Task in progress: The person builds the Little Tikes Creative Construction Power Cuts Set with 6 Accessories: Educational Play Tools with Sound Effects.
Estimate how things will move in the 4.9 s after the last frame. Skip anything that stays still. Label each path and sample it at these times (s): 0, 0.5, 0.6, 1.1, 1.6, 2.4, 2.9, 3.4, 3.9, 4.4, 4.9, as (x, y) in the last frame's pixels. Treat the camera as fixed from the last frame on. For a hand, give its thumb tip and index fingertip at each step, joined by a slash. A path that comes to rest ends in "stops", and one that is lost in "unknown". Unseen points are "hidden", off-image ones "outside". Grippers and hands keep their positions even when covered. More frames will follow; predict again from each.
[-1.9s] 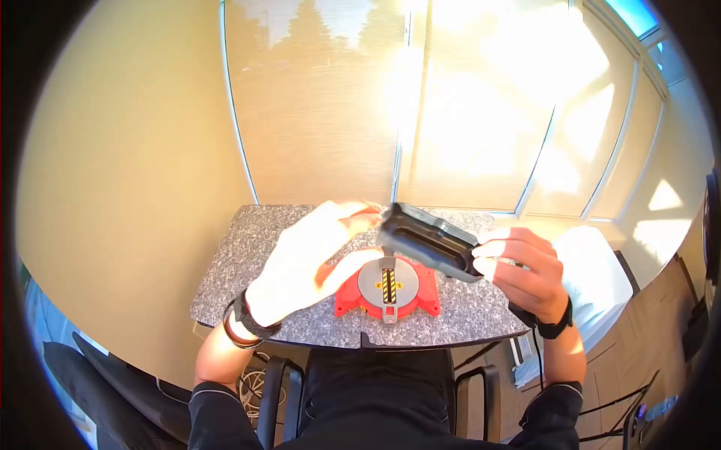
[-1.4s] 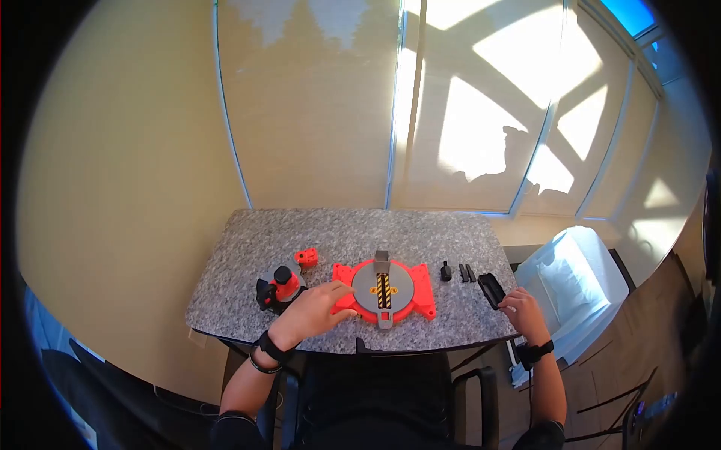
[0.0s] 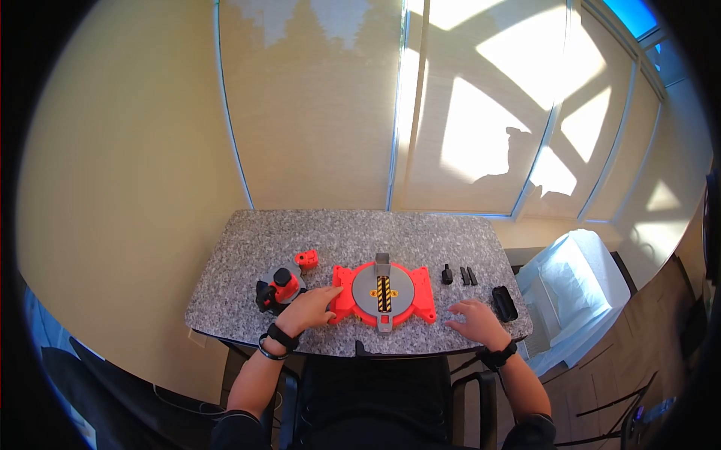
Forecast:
black knob with threaded stem: (446, 274) (446, 274) (446, 274) (446, 274) (446, 274) (447, 268) (448, 270) (449, 276) (434, 302) (424, 317) (422, 319)
left hand: (333, 314)/(341, 285) (337, 310)/(338, 291) (338, 310)/(337, 295) (344, 314)/(339, 303) (349, 319)/(339, 309) (360, 321)/(347, 308) (357, 323)/(360, 290) (362, 322)/(368, 293) stops
right hand: (449, 319)/(454, 309) (432, 320)/(437, 309) (432, 319)/(437, 306) (436, 308)/(438, 297) (434, 290)/(434, 284) (437, 272)/(440, 264) (440, 274)/(452, 265) (446, 281)/(451, 269) (433, 308)/(433, 294) (423, 325)/(422, 309) (419, 327)/(419, 310)

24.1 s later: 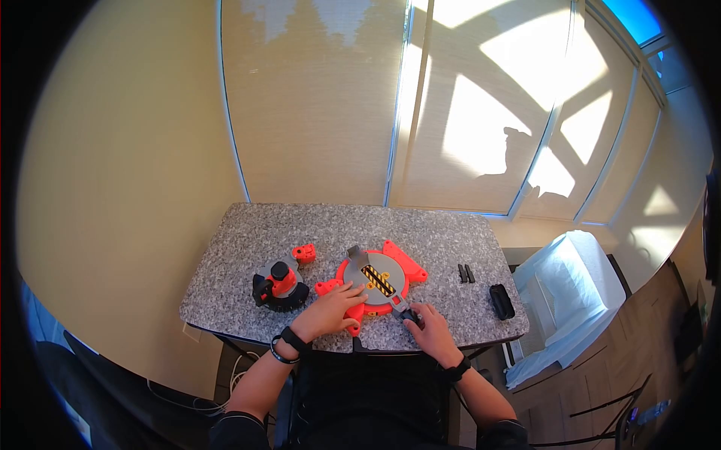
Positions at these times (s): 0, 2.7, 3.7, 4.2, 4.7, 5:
right hand: (406, 319)/(412, 304) (412, 312)/(413, 307) (406, 317)/(412, 305) (407, 315)/(412, 306) (406, 314)/(413, 306) (418, 288)/(422, 277)

